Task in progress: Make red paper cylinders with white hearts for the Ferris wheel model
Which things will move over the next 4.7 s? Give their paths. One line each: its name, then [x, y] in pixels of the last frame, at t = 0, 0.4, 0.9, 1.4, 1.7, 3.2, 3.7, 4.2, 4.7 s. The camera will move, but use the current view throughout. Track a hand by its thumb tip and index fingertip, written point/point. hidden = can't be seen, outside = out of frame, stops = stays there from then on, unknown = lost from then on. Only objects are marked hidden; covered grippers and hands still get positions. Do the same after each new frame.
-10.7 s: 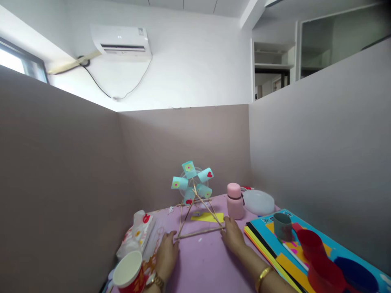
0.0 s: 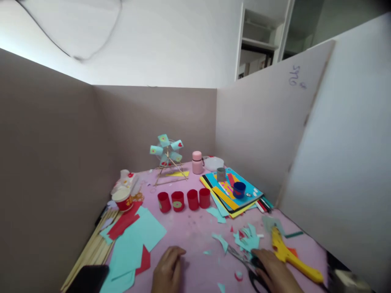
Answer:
red paper with white heart: [144, 260] [144, 260] [144, 260] [144, 260] [144, 260] [200, 266] [201, 262] [203, 261] [192, 261]
black-handled scissors: [250, 270] [260, 271] [247, 241] [245, 242] [251, 245] stops
light blue paper sheet: [142, 234] [142, 234] [142, 234] [142, 234] [142, 240] [128, 249] [129, 243] [127, 249] [127, 249]
left hand: [181, 259]/[186, 258] [210, 267]/[216, 254] [223, 263]/[224, 238] [140, 269]/[139, 254] [136, 272]/[137, 254] unknown
right hand: [261, 270]/[249, 257] [267, 269]/[256, 259] [257, 239]/[250, 234] [239, 240]/[236, 236] [204, 261]/[199, 264] [200, 256]/[196, 265] [201, 250]/[196, 257] [215, 230]/[213, 217] [197, 274]/[197, 279]

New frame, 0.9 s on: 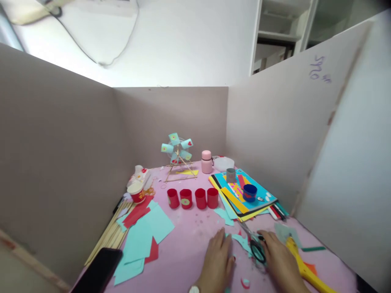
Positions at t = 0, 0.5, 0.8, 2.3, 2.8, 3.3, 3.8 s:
red paper with white heart: [153, 251] [153, 251] [153, 251] [204, 260] [205, 257] [207, 256] [196, 254]
light blue paper sheet: [151, 227] [151, 227] [152, 229] [139, 235] [140, 231] [138, 235] [138, 235]
left hand: [228, 260]/[230, 237] [150, 255]/[148, 241] [146, 257]/[147, 241] unknown
right hand: [265, 242]/[257, 236] [246, 240]/[243, 236] [208, 257]/[204, 259] [205, 251]/[200, 259] [206, 245]/[201, 251] [221, 227]/[219, 215] [200, 267]/[200, 272]

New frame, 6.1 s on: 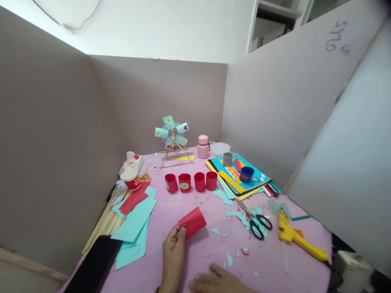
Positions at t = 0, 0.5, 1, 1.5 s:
red paper with white heart: [192, 222] [202, 228] [202, 224] [202, 224]
left hand: [186, 226]/[187, 220] [196, 230]/[199, 222] [195, 226]/[198, 220] [193, 227]/[195, 226]
right hand: outside [215, 230]/[212, 221] [210, 216]/[209, 225] [209, 220]/[206, 228]

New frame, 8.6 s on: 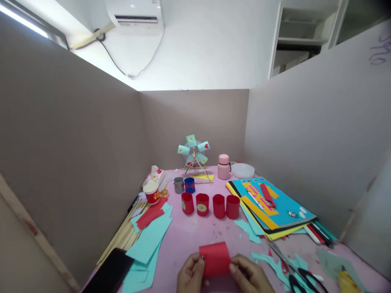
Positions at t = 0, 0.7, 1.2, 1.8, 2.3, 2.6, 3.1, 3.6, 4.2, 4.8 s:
red paper with white heart: [215, 259] [221, 261] [223, 260] [222, 260] [222, 261] [221, 262] [223, 262] [225, 263] [222, 255] [222, 255]
left hand: [207, 256]/[209, 258] [213, 260]/[211, 271] [214, 258]/[212, 272] [214, 259]/[215, 260] [213, 260]/[213, 259] [212, 260]/[212, 260] [212, 259]/[214, 265] [217, 289]/[231, 281] [215, 267]/[217, 275] [230, 284]/[231, 265]
right hand: [228, 265]/[226, 275] [233, 266]/[232, 280] [234, 265]/[238, 282] [234, 265]/[233, 286] [235, 260]/[238, 275] [235, 263]/[236, 281] [235, 263]/[239, 282] [241, 262]/[231, 260] [236, 269]/[232, 276] [233, 283]/[228, 291]

